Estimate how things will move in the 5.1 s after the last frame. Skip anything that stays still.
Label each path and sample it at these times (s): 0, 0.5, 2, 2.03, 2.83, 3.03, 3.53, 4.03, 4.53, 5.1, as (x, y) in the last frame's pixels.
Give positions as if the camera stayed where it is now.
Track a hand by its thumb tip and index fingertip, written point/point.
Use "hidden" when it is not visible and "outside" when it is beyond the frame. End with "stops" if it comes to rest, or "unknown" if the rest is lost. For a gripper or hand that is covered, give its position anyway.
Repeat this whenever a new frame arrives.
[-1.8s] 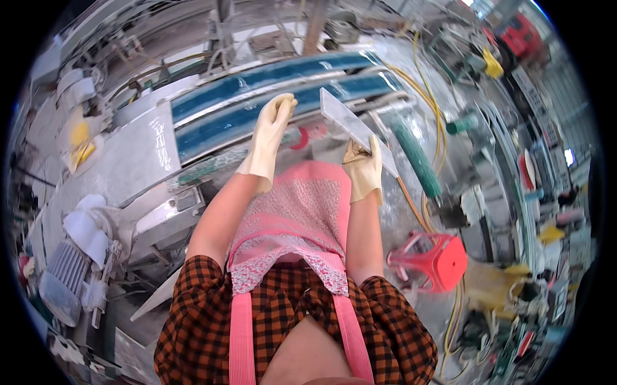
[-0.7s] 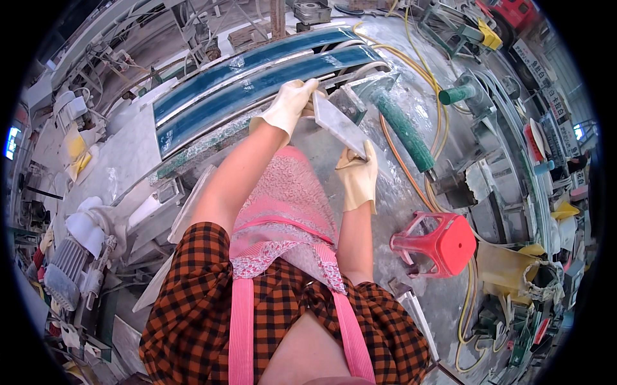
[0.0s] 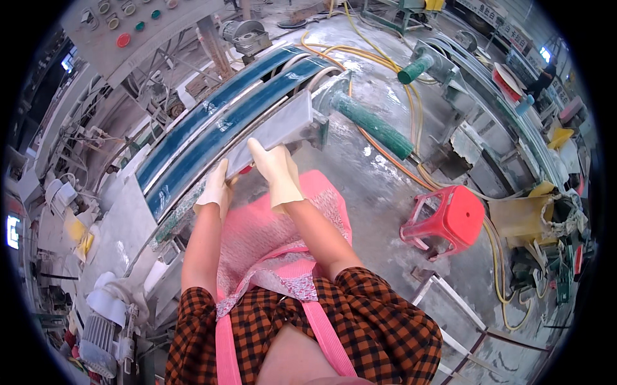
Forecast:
stack of grey marble tiles: (270, 133) (244, 140) (268, 153) (267, 154) (253, 144) (258, 133) (232, 122) (181, 153) (175, 156) (168, 158)
left hand: (222, 158)/(228, 157) (205, 176)/(213, 176) (294, 123)/(282, 126) (292, 121)/(280, 126) (214, 166)/(216, 174) (222, 159)/(231, 165) (213, 163)/(219, 161) (167, 186)/(148, 188) (173, 195)/(145, 192) (165, 186)/(152, 185)
right hand: (255, 140)/(261, 144) (229, 149)/(235, 153) (230, 176)/(235, 166) (230, 178)/(235, 170) (246, 142)/(243, 147) (248, 136)/(254, 131) (225, 142)/(228, 136) (189, 157)/(189, 150) (164, 154)/(158, 143) (157, 152)/(159, 140)

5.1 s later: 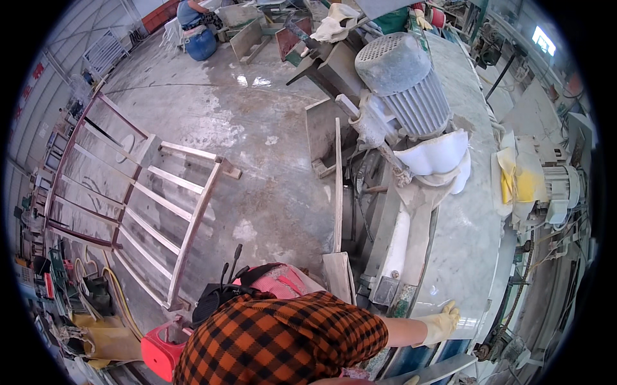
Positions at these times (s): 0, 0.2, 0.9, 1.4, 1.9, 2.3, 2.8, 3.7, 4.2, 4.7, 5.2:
stack of grey marble tiles: (432, 372) (433, 371) (432, 374) (431, 374) (430, 375) (423, 380) (423, 377) (425, 374) (441, 351) (446, 353) (448, 348)
grey marble tile: hidden hidden hidden hidden hidden (440, 327) (440, 327) (440, 323) (449, 352) hidden hidden
grey marble tile: hidden hidden hidden hidden hidden hidden hidden (465, 326) (465, 326) (451, 300) (451, 317)
left hand: (437, 330)/(455, 319) (441, 326)/(455, 317) (430, 336)/(455, 324) (434, 331)/(455, 322) (426, 335)/(455, 326) (429, 341)/(453, 329) (433, 350)/(456, 330) (459, 324)/(460, 320) (462, 343)/(455, 346) (452, 303)/(475, 289) (474, 302)/(473, 304)
right hand: (445, 376)/(451, 380) (446, 375)/(456, 377) (435, 381)/(446, 383) outside outside (410, 382)/(421, 384) (410, 383)/(420, 383) (412, 377)/(418, 375) (441, 350)/(438, 353) (446, 363)/(440, 346) (445, 345)/(439, 346)

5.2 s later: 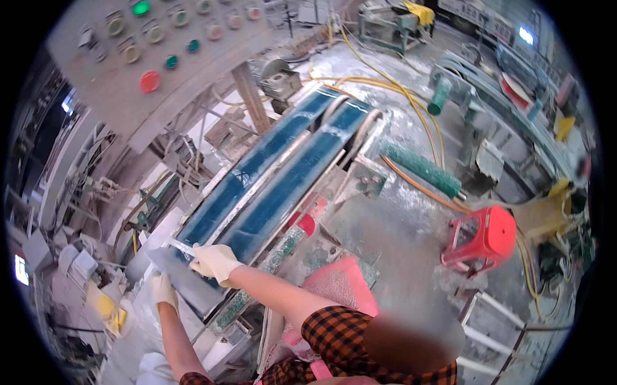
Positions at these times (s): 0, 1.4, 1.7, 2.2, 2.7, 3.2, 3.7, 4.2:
stack of grey marble tiles: (193, 253) (195, 249) (195, 247) (202, 248) (207, 240) (201, 243) (204, 241) (208, 238)
grey marble tile: hidden (172, 303) (194, 277) hidden hidden hidden hidden hidden
grey marble tile: hidden hidden hidden (175, 320) (175, 303) (181, 282) hidden hidden
left hand: (167, 270)/(169, 265) (164, 285)/(161, 283) (170, 270)/(173, 265) (173, 289)/(157, 291) (174, 299)/(161, 298) (164, 280)/(168, 277) (171, 281)/(164, 277) (165, 312)/(149, 315)
right hand: (193, 261)/(201, 256) (202, 257)/(206, 250) (199, 260)/(206, 248) (214, 252)/(209, 228) (217, 247)/(217, 222) (208, 250)/(211, 225) (216, 249)/(214, 221) (220, 247)/(221, 219)

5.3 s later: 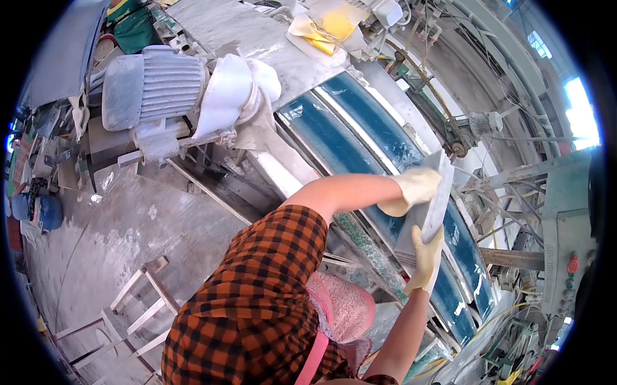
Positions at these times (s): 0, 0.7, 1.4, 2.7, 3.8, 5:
stack of grey marble tiles: (427, 210) (411, 223) (405, 218) (415, 233) (418, 229) (421, 241)
left hand: (435, 191)/(442, 179) (393, 197)/(399, 192) (382, 208)/(399, 189) (392, 215)/(399, 201) (403, 221)/(417, 203) (406, 214)/(422, 173)
right hand: (416, 229)/(441, 225) (409, 246)/(434, 223) (574, 269)/(579, 265) unknown

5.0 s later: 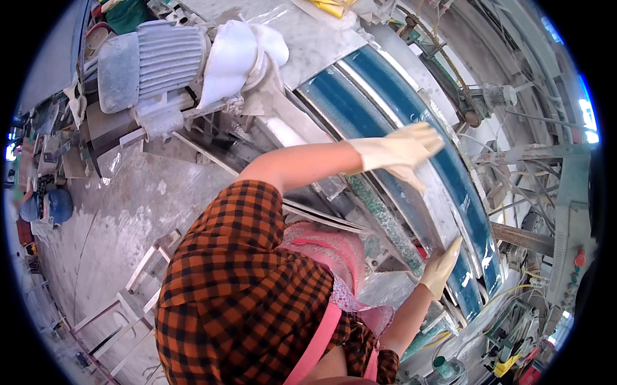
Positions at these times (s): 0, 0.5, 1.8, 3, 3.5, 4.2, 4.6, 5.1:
stack of grey marble tiles: (434, 210) (431, 208) (432, 213) (430, 209) (420, 216) stops
left hand: (420, 182)/(436, 140) (401, 186)/(415, 170) (408, 188)/(417, 176) (408, 192)/(416, 185) (406, 203)/(421, 192) (410, 201)/(427, 190) (412, 208)/(423, 198) (413, 209)/(424, 199)
right hand: (454, 240)/(457, 230) (443, 253)/(458, 234) (444, 254)/(461, 238) (422, 220)/(443, 196) (418, 230)/(437, 199) (407, 238)/(426, 210) (418, 232)/(434, 201) (415, 233)/(434, 201)

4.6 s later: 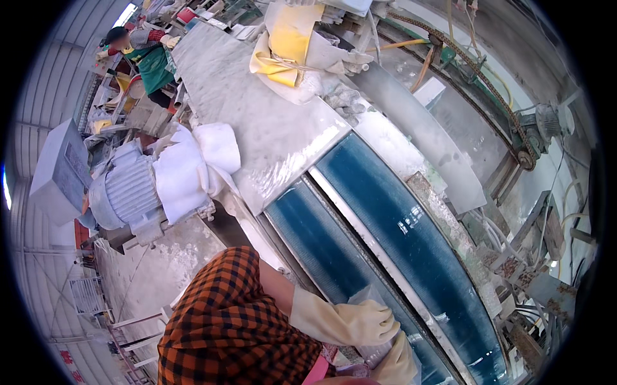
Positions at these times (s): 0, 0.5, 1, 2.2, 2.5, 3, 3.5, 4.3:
stack of grey marble tiles: (382, 342) (386, 341) (405, 338) (407, 340) (407, 343) (417, 340) (410, 329) (424, 332)
left hand: (377, 329)/(393, 322) (382, 328)/(401, 319) (384, 328)/(393, 325) (388, 327)/(398, 323) (391, 328)/(398, 325) (399, 349)/(424, 336) (386, 146)/(379, 126) (378, 123)/(362, 111)
right hand: (376, 354)/(406, 328) (378, 352)/(408, 325) (395, 350)/(430, 329) (399, 347)/(433, 329) (401, 349)/(436, 332) (408, 349)/(439, 332) (402, 355)/(435, 338) (411, 363)/(442, 344)

